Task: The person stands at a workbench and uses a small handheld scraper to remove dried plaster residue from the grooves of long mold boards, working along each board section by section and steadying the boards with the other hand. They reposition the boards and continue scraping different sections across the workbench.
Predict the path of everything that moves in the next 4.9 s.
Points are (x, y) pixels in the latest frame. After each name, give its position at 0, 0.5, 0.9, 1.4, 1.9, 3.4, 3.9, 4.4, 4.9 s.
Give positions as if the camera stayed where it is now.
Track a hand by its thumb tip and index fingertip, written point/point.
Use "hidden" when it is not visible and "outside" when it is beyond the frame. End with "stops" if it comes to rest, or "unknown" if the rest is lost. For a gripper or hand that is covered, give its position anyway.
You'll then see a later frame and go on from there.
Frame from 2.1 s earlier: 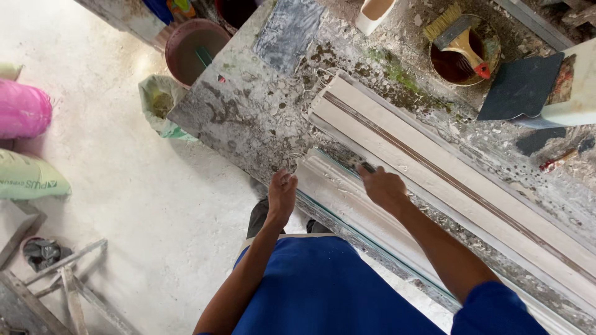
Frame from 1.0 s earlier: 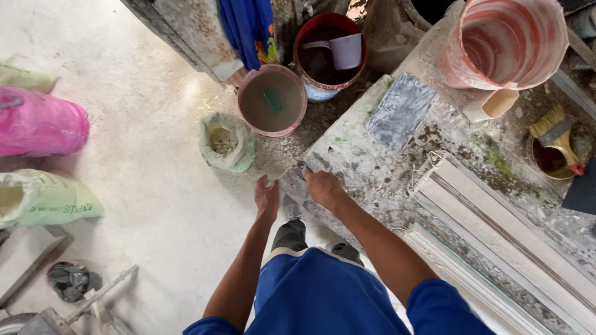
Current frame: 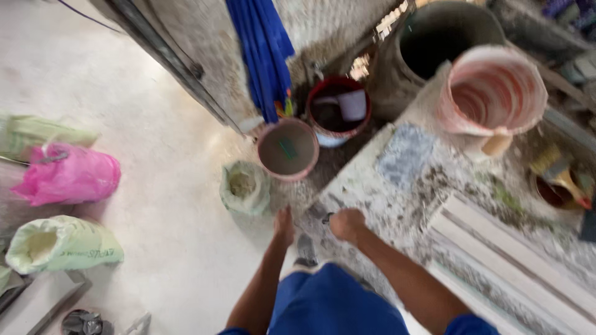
small dark-handled metal scraper: (329, 219) (338, 241) (370, 278) (371, 290) (468, 317) (383, 257) (471, 327) outside outside
left hand: (292, 198)/(285, 200) (314, 224)/(308, 227) (309, 231)/(300, 224) (344, 246)/(340, 237) (340, 259)/(337, 250) (362, 240)/(358, 231) (375, 243)/(373, 236) (388, 248)/(385, 240) (429, 276)/(430, 261)
right hand: (344, 231)/(345, 231) (343, 256)/(348, 246) (375, 303)/(376, 290) (371, 310)/(381, 297) (470, 324)/(469, 310) (400, 256)/(402, 260) (489, 325)/(481, 318) outside outside

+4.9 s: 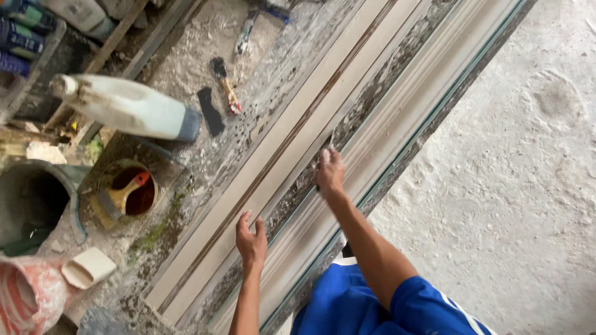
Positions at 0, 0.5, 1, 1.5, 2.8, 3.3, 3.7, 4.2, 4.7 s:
small dark-handled metal scraper: (326, 160) (348, 123) (419, 36) (374, 84) (435, 1) outside outside outside outside
left hand: (259, 220)/(249, 213) (278, 199)/(267, 190) (319, 155)/(292, 144) (329, 134)/(295, 120) (368, 71)/(331, 62) (388, 35)/(350, 27) (420, 7)/(374, 10) (423, 6)/(375, 12) outside
right hand: (323, 146)/(326, 142) (343, 110)/(342, 107) (415, 20)/(410, 27) (372, 73)/(375, 72) outside outside outside outside outside

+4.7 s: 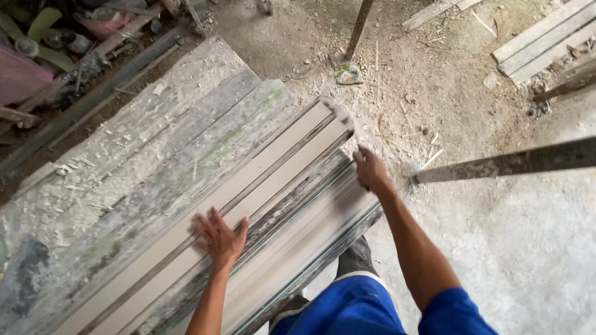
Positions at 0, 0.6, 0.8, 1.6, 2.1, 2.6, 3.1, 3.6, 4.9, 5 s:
small dark-handled metal scraper: (359, 153) (343, 168) (355, 153) (337, 119) (383, 141) (359, 168) (368, 157) (405, 129) (379, 135) (365, 152)
left hand: (248, 220)/(212, 207) (302, 172)/(264, 162) (303, 170)/(266, 159) (306, 168)/(267, 153) (309, 167)/(268, 152) (308, 179)/(284, 173) (317, 207)/(302, 198) (316, 208)/(301, 202) (305, 219)/(291, 213) (308, 218)/(294, 212)
right hand: (354, 151)/(358, 146) (348, 179)/(347, 165) (354, 163)/(353, 144) (341, 123)/(334, 116) (380, 144)/(378, 138) (362, 172)/(360, 167) (378, 162)/(365, 152) (405, 133)/(397, 126) (390, 138)/(373, 133) (377, 150)/(365, 148)

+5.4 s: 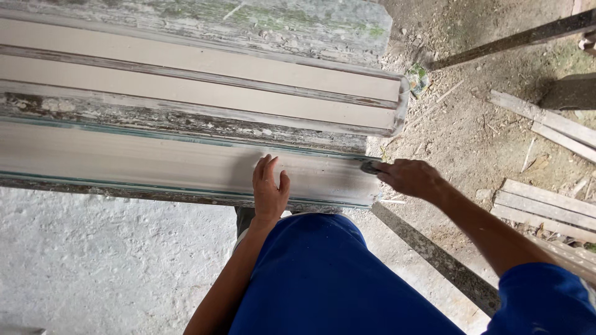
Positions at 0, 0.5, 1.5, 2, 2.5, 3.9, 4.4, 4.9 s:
small dark-handled metal scraper: (372, 168) (364, 164) (342, 153) (240, 138) (217, 110) (454, 148) (369, 41) (396, 32)
left hand: (283, 173)/(275, 158) (276, 167)/(268, 153) (218, 159)/(180, 154) (210, 157)/(168, 157) (191, 155)/(148, 153) (259, 175)/(225, 160) (241, 182)/(202, 166) (242, 176)/(206, 160)
right hand: (381, 175)/(376, 166) (370, 172)/(365, 161) (345, 161)/(339, 147) (239, 145)/(244, 135) (219, 112)/(229, 112) (448, 148)/(448, 126) (385, 28)/(376, 28) (389, 12)/(395, 3)

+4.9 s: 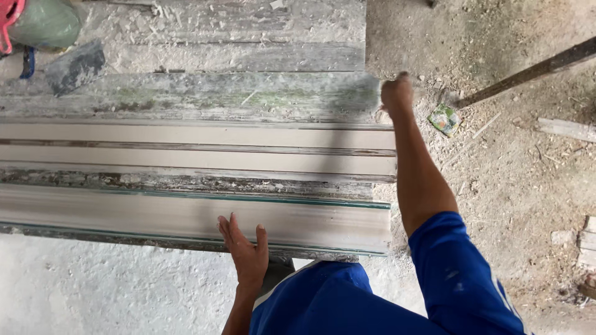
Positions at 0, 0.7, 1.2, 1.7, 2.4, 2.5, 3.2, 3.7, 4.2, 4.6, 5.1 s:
small dark-handled metal scraper: (395, 89) (395, 108) (389, 125) (352, 213) (409, 209) (399, 210) (268, 194) (158, 182) (244, 177) (153, 178) (85, 176)
left hand: (262, 227)/(232, 214) (270, 226)/(243, 212) (259, 229)/(236, 217) (274, 228)/(253, 215) (275, 230)/(255, 217) (273, 229)/(254, 216) (236, 221)/(216, 211) (168, 213)/(146, 206) (173, 212)/(152, 203) (133, 204)/(112, 196) (90, 202)/(71, 197)
right hand: (384, 75)/(390, 67) (392, 90)/(389, 101) (385, 126)/(389, 114) (350, 214)/(352, 206) (415, 217)/(412, 210) (406, 217)/(405, 208) (266, 200)/(275, 195) (149, 188)/(167, 182) (241, 184)/(251, 179) (144, 183)/(161, 176) (76, 182)/(96, 177)

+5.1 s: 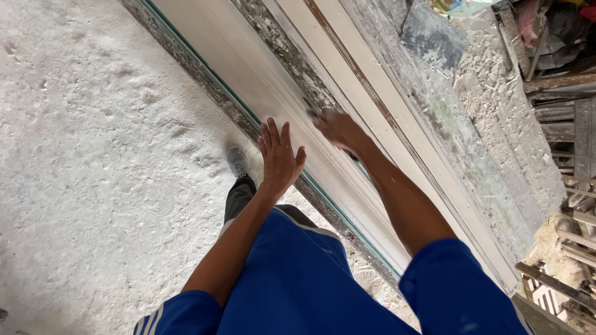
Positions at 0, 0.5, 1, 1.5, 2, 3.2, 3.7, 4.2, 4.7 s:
small dark-handled metal scraper: (317, 117) (392, 213) (293, 96) (281, 77) (350, 167) (322, 131) outside outside (236, 35)
left hand: (304, 147)/(285, 120) (305, 148)/(285, 117) (274, 112)/(252, 76) (248, 87)/(225, 46) (246, 88)/(222, 44) (172, 0)/outside outside outside outside
right hand: (314, 120)/(316, 121) (392, 219)/(390, 211) (280, 91)/(288, 97) (274, 77)/(281, 79) (347, 170)/(348, 166) (314, 131)/(320, 127) outside/(211, 1) outside (227, 31)/(240, 39)

